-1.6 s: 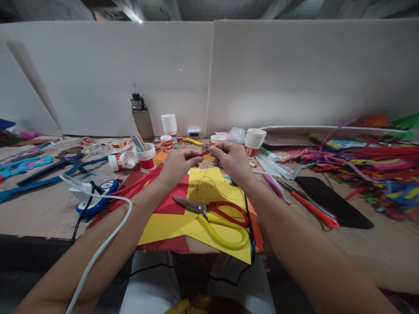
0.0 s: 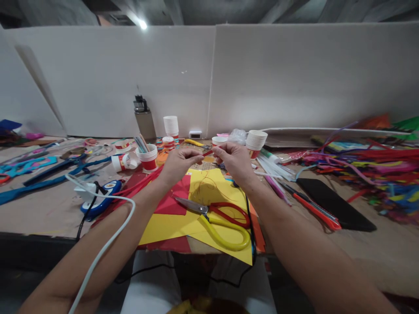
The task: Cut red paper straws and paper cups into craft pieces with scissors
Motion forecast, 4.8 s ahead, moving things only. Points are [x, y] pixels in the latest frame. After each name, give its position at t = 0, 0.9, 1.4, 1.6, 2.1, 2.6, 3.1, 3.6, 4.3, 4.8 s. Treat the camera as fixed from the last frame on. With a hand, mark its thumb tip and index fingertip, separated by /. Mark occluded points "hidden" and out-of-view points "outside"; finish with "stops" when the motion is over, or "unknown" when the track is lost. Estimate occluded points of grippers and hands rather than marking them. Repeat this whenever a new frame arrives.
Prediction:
right hand: [212, 147]/[213, 153] [211, 149]/[212, 154] [212, 147]/[213, 151] [212, 147]/[213, 151] [212, 147]/[214, 152] [212, 147]/[213, 153] [205, 154]/[207, 156] [212, 149]/[212, 152] stops

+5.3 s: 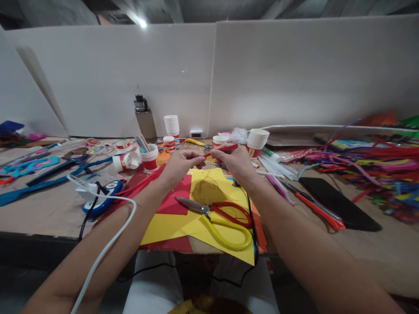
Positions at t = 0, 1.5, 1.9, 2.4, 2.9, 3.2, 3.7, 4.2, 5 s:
red paper straw: [215, 151] [216, 150] [217, 151] [217, 150] [222, 147] stops

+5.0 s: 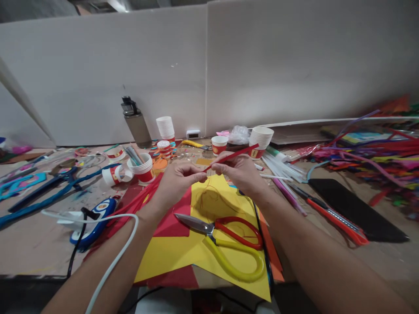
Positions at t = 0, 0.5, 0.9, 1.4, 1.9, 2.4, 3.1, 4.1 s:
red paper straw: [226, 159] [220, 159] [227, 158] [229, 156] [229, 156] [225, 161] [234, 158] [248, 156]
left hand: [207, 174]/[207, 177] [204, 172]/[204, 176] [207, 173]/[209, 169] [204, 171]/[206, 171] [204, 172]/[206, 172] [204, 174]/[207, 174] [205, 171]/[204, 168] [207, 171]/[208, 172]

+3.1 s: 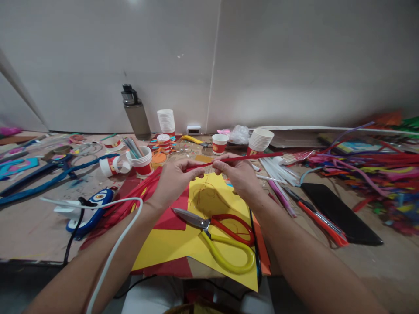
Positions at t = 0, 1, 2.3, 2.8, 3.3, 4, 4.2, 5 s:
red paper straw: [236, 159] [249, 158] [237, 157] [223, 153] [209, 154] [197, 156] [190, 160] [190, 164]
left hand: [206, 169]/[205, 167] [208, 170]/[208, 170] [201, 167]/[203, 170] [194, 161]/[193, 164] [187, 153]/[187, 152] [184, 151]/[186, 149] [187, 155]/[189, 153] [176, 145]/[183, 149]
right hand: [215, 161]/[214, 164] [209, 167]/[208, 168] [215, 161]/[214, 164] [228, 151]/[224, 153] [225, 153]/[221, 155] [228, 152]/[224, 156] [229, 150]/[227, 146] [205, 181]/[207, 190]

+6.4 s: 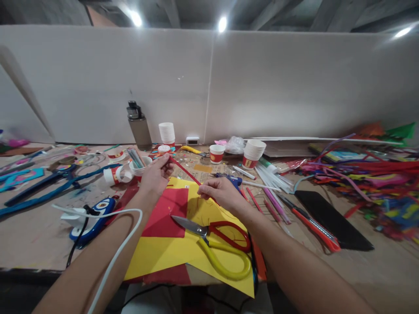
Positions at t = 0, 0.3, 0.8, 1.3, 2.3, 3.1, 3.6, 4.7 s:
red paper straw: [192, 176] [202, 169] [196, 174] [194, 169] [196, 175] [194, 173] [190, 168] [163, 150]
scissors with red and yellow handles: [206, 232] [206, 232] [206, 232] [206, 232] [206, 232] [206, 232] [206, 232] [212, 211]
left hand: [167, 155]/[167, 155] [185, 162]/[190, 166] [199, 174]/[198, 176] [201, 174]/[202, 174] [200, 175]/[195, 173] [191, 168]/[188, 167] [196, 172]/[191, 174] [163, 149]/[161, 151]
right hand: [199, 188]/[199, 195] [205, 179]/[203, 185] [199, 186]/[197, 188] [201, 188]/[197, 183] [198, 191]/[203, 191] [196, 193]/[203, 192] [199, 183]/[203, 185] [220, 227]/[211, 215]

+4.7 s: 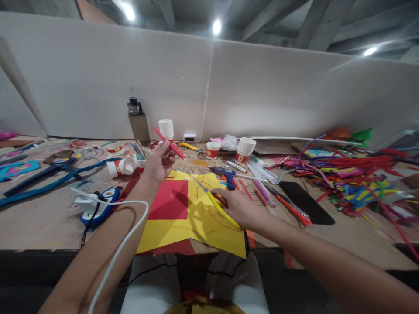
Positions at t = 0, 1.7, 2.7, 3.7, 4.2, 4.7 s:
red paper straw: [169, 143] [191, 133] [184, 141] stops
scissors with red and yellow handles: [212, 195] [222, 163] [212, 169] stops
left hand: [170, 142]/[167, 144] [196, 141]/[193, 142] [190, 146]/[187, 146] stops
right hand: [219, 208]/[211, 198] [214, 169]/[213, 166] [208, 176]/[211, 181] stops

